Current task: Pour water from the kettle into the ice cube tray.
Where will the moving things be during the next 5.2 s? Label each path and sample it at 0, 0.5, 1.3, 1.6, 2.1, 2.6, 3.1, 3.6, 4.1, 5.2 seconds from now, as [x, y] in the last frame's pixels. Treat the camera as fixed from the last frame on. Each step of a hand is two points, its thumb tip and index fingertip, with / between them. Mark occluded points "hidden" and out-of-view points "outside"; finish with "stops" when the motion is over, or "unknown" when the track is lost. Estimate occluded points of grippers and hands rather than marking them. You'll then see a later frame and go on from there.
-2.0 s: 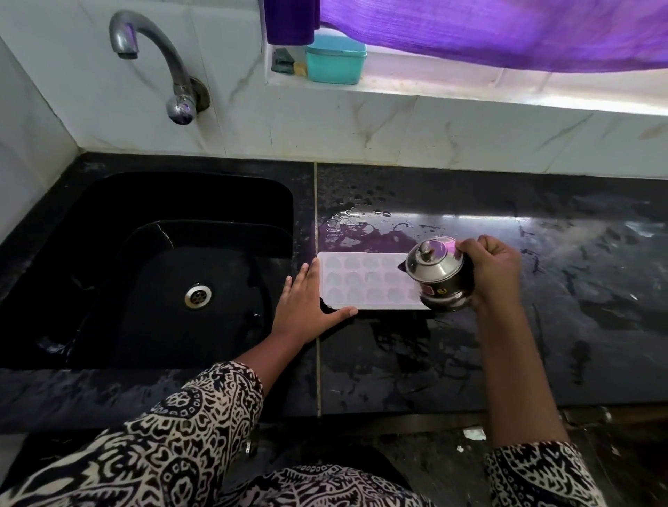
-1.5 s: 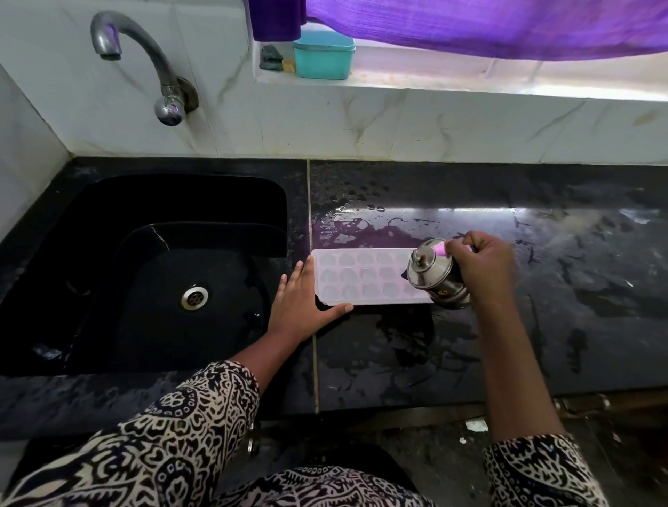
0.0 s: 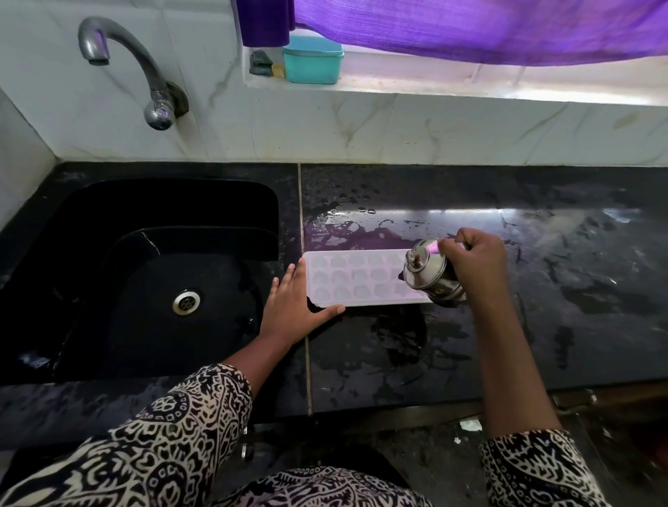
small steel kettle: [433, 272] [449, 271] [455, 272] [456, 269] [457, 264] [458, 263] [457, 263] [478, 265] [474, 271] [459, 269]
right hand: [442, 242]/[461, 256] [469, 245]/[485, 256] [464, 245]/[479, 256] [459, 240]/[484, 251] [460, 234]/[481, 246] [461, 233]/[479, 246] [465, 234]/[487, 245] [493, 238]/[513, 249] [487, 243]/[504, 254] [463, 240]/[484, 251]

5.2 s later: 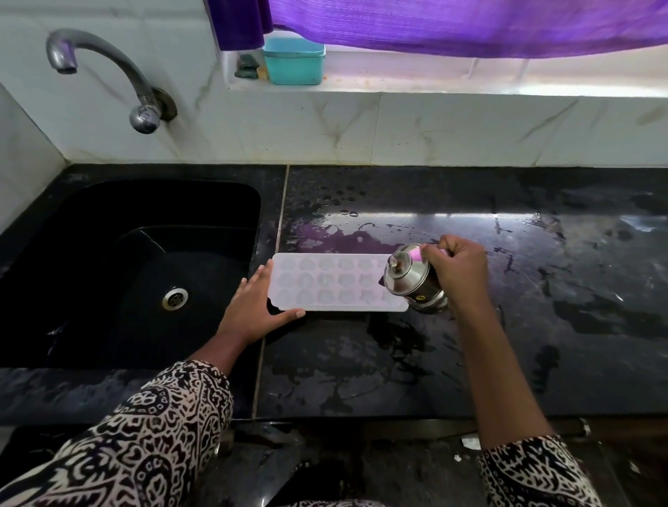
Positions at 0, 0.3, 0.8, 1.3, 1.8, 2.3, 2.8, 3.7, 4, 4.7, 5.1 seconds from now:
small steel kettle: [415, 277] [410, 278] [437, 279] [436, 283] [434, 282] [435, 282] [435, 280] [436, 281] [435, 270] [346, 218] [325, 217]
right hand: [424, 247]/[440, 259] [415, 248]/[428, 262] [456, 251]/[473, 260] [449, 255]/[464, 268] [441, 254]/[453, 268] [442, 253]/[455, 267] [443, 250]/[454, 265] [453, 251]/[468, 264] [458, 247]/[469, 254] [362, 194]/[364, 195] [339, 198]/[342, 198]

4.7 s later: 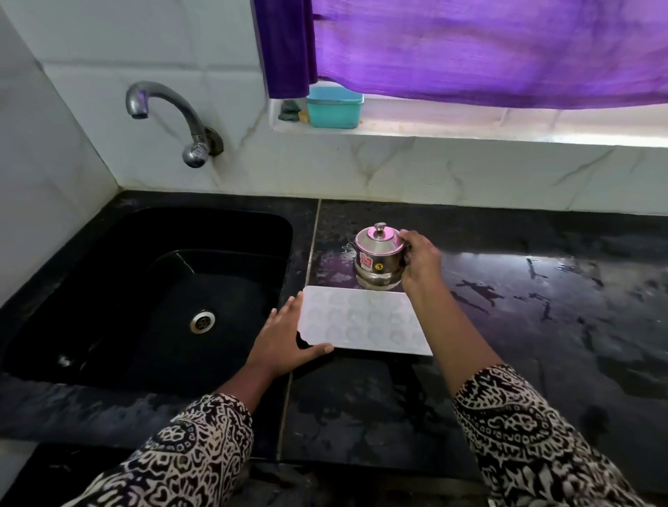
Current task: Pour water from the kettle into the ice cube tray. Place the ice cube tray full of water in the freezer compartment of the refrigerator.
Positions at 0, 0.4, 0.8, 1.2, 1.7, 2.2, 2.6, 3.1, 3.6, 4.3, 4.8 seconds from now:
small steel kettle: [379, 256] [357, 253] [359, 252] [359, 253] [359, 253] [359, 253] [359, 253] [359, 253] [359, 253] [359, 253] hidden
white ice cube tray: [367, 320] [367, 320] [367, 320] [367, 320] [370, 319] [370, 321] [369, 320] [355, 314] [311, 354] outside outside
left hand: [334, 345]/[301, 289] [333, 344]/[301, 288] [334, 344]/[301, 288] [334, 344]/[302, 288] [293, 302]/[295, 287] [299, 314]/[302, 307] [298, 314]/[301, 307] [277, 318]/[280, 308] [224, 404]/[226, 392] outside unknown
right hand: [396, 234]/[399, 235] [372, 235]/[375, 236] [380, 236]/[383, 247] [392, 226]/[399, 233] [441, 313]/[440, 308] [435, 325]/[433, 322] [434, 326]/[432, 323] [425, 308]/[424, 303] [377, 323]/[373, 319] [271, 452]/[265, 450] outside

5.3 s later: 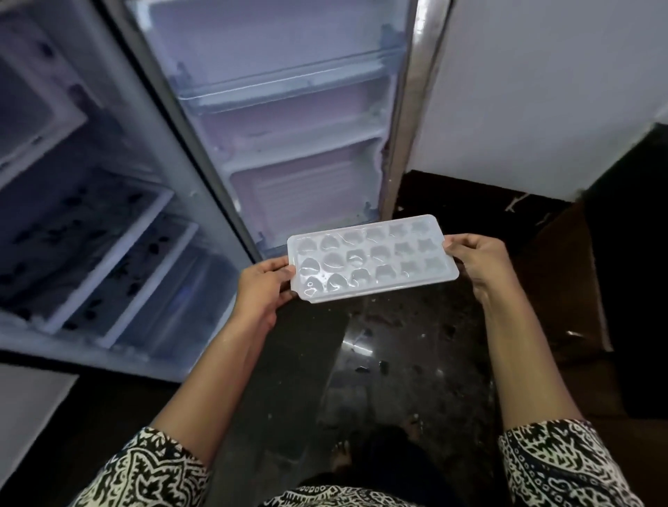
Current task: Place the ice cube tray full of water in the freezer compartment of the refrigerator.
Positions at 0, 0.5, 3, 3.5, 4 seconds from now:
white ice cube tray: [372, 258] [256, 251] hidden hidden outside
left hand: [293, 270]/[296, 260] [160, 293]/[159, 281] unknown
right hand: [442, 243]/[440, 241] [300, 212]/[298, 209] unknown

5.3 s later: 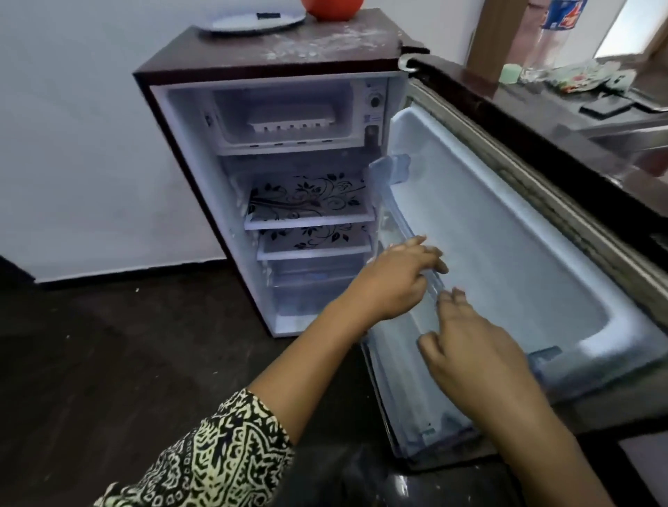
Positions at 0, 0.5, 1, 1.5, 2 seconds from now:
maroon refrigerator door: [491, 282] [322, 252] [262, 217] [286, 165] [263, 146]
left hand: [413, 274]/[446, 271] [184, 275]/[213, 261] [110, 160]/[102, 133] [130, 93]/[119, 59] [126, 77]/[134, 52]
right hand: [423, 318]/[440, 271] [104, 324]/[129, 274] [135, 183]/[138, 129] [170, 121]/[155, 77] [114, 62]/[143, 62]

